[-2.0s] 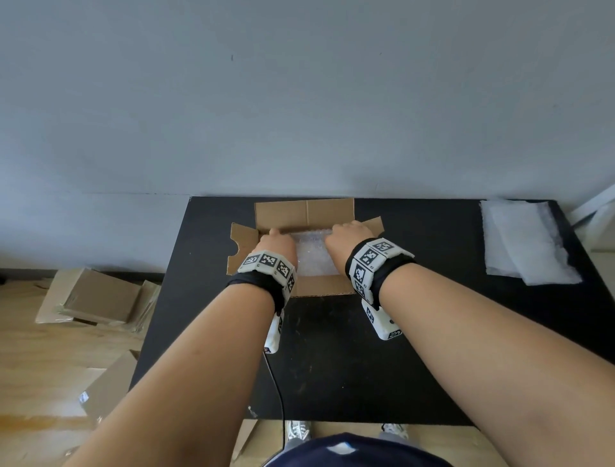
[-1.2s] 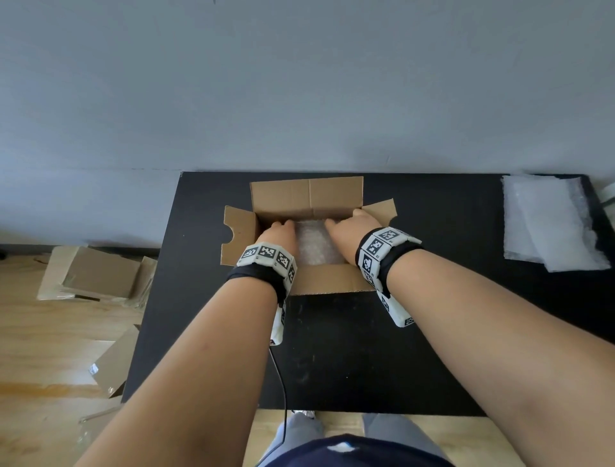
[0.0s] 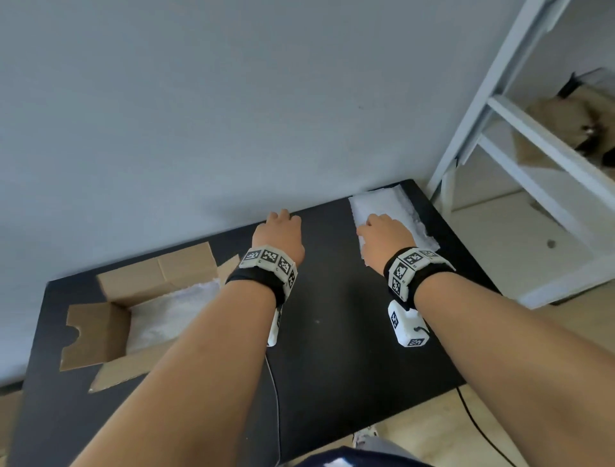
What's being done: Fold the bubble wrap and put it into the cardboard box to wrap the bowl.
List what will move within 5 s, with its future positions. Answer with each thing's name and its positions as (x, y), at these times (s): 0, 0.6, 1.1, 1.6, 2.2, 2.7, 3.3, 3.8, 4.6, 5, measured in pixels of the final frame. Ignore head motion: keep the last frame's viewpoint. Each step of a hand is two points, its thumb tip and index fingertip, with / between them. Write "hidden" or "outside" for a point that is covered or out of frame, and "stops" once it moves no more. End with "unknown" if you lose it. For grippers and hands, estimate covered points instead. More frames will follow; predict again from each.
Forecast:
bubble wrap sheet: (392, 217) (392, 217) (389, 220) (337, 179) (259, 198) (226, 213) (221, 257) (185, 239) (161, 280) (172, 278)
left hand: (299, 240)/(298, 223) (347, 248)/(345, 236) (346, 241)/(342, 233) (316, 204)/(309, 196) (243, 216)/(242, 209) (194, 230)/(196, 224) (208, 255)/(203, 234) (172, 245)/(173, 244) (140, 280)/(142, 269) (159, 282)/(152, 270)
right hand: (369, 241)/(362, 232) (386, 245)/(386, 233) (401, 233)/(390, 221) (383, 172)/(369, 172) (285, 200)/(289, 205) (261, 216)/(240, 210) (229, 237)/(211, 207) (192, 241)/(199, 229) (177, 260)/(160, 271) (175, 289)/(183, 266)

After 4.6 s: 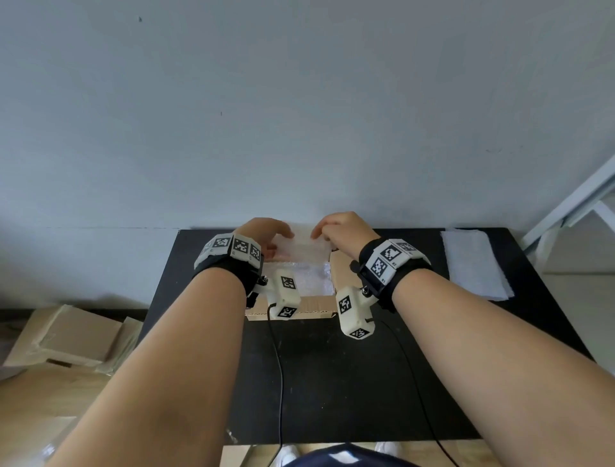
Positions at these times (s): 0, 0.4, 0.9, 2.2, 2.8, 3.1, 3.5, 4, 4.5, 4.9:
bubble wrap sheet: (302, 246) (303, 247) (317, 256) (310, 277) (312, 277) (319, 276) stops
left hand: (296, 239)/(286, 233) (299, 247)/(293, 237) (283, 282)/(292, 267) (285, 290)/(290, 271) (284, 288)/(292, 269) (288, 273)/(298, 259) (347, 248)/(352, 237) (430, 261)/(430, 252) (454, 283)/(454, 272) (450, 279)/(446, 275)
right hand: (329, 231)/(312, 237) (312, 256)/(318, 240) (331, 275)/(327, 249) (321, 276)/(320, 280) (318, 277)/(319, 276) (351, 248)/(347, 246) (420, 261)/(411, 250) (494, 274)/(486, 264) (493, 277)/(500, 271) (503, 268)/(508, 266)

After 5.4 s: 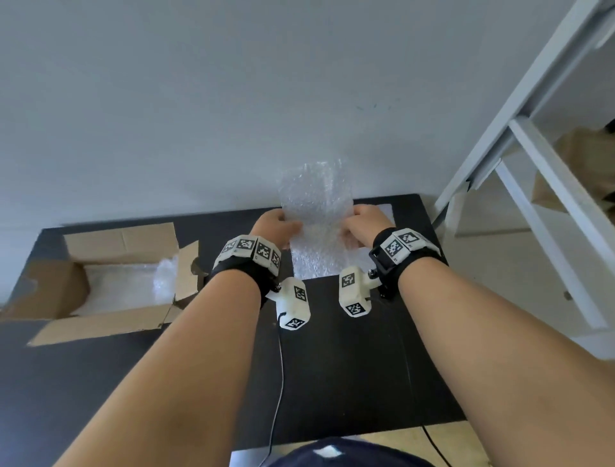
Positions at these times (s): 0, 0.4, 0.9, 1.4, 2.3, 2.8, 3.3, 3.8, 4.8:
small brown cardboard box: (117, 286) (117, 286) (117, 286) (117, 286) (117, 286) (117, 286) (135, 277) stops
bubble wrap sheet: (319, 218) (266, 203) (195, 235) (150, 249) (111, 242) (75, 259) (80, 270) (71, 283) (98, 287)
left hand: (298, 226)/(297, 229) (241, 214)/(246, 212) (136, 226)/(163, 211) (127, 251)/(137, 238) (66, 211)/(98, 237) (56, 266)/(66, 250) (23, 286)/(17, 279) (27, 295)/(30, 291) (34, 295)/(33, 292)
right hand: (344, 228)/(339, 230) (294, 208)/(290, 213) (205, 207)/(200, 215) (118, 221)/(158, 198) (136, 225)/(96, 235) (64, 263)/(93, 234) (79, 277)/(92, 256) (55, 272)/(81, 267) (81, 288)/(98, 292)

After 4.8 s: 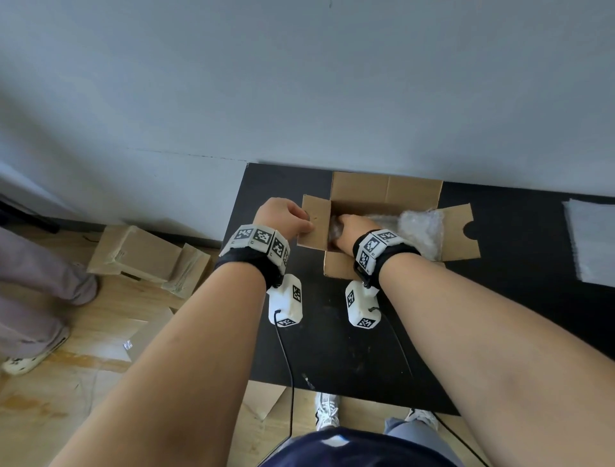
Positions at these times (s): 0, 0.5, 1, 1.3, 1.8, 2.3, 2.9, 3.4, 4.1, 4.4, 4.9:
bubble wrap sheet: (594, 243) (594, 243) (594, 243) (594, 243) (594, 243) (600, 244) (587, 206) (490, 176) (393, 220) (390, 227) (392, 230)
left hand: (312, 224)/(311, 221) (343, 184)/(345, 174) (497, 188)/(493, 179) (563, 211)/(557, 202) (586, 249)/(579, 241) (595, 274)/(582, 264) (574, 180)/(559, 141) (459, 149)/(438, 136) (353, 204)/(359, 200) (341, 224)/(346, 212) (353, 236)/(362, 218)
right hand: (330, 227)/(334, 234) (412, 205)/(407, 211) (576, 222)/(563, 226) outside outside outside outside (555, 168)/(575, 141) (447, 218)/(431, 200) (450, 239)/(432, 224) (441, 244)/(430, 227)

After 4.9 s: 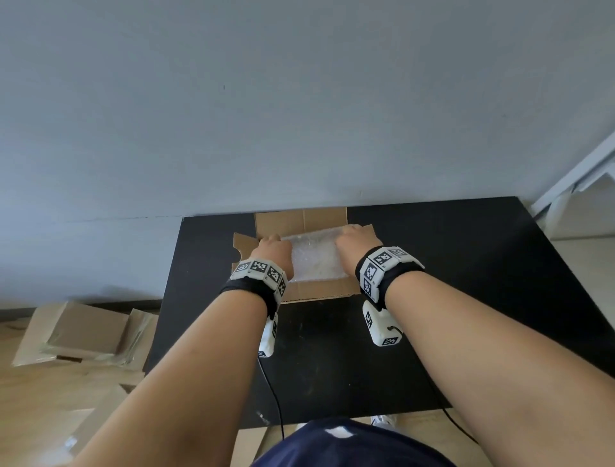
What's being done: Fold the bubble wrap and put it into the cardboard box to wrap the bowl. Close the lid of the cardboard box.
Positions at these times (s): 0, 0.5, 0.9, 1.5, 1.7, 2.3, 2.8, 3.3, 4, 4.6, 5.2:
left hand: (279, 267)/(287, 249) (275, 265)/(280, 256) (279, 263)/(284, 252) (276, 267)/(279, 252) (275, 267)/(277, 257) (277, 265)/(280, 253) (264, 255)/(261, 243) (255, 254)/(253, 267) (285, 301)/(278, 275) (263, 262)/(271, 213) (266, 270)/(270, 257)
right hand: (354, 259)/(345, 247) (338, 256)/(332, 253) (332, 259)/(326, 253) (338, 259)/(325, 243) (337, 262)/(328, 245) (336, 259)/(330, 253) (352, 250)/(347, 234) (358, 252)/(365, 234) (331, 302)/(342, 270) (337, 262)/(345, 219) (334, 266)/(336, 242)

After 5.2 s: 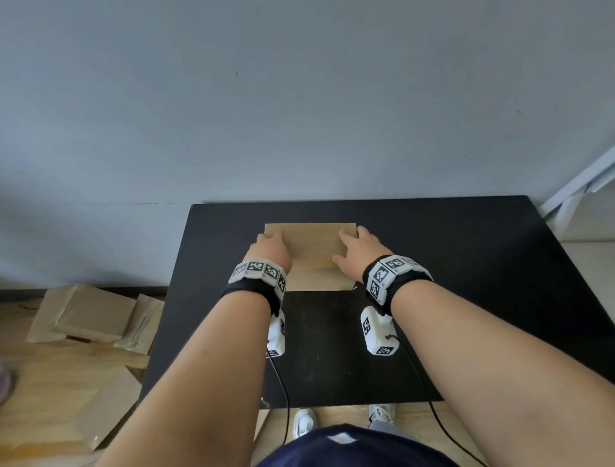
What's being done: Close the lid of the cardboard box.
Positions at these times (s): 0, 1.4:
small brown cardboard box: (311, 256) (374, 181)
left hand: (271, 257)/(276, 245) (339, 187)/(339, 180)
right hand: (338, 255)/(342, 232) (398, 184)/(394, 167)

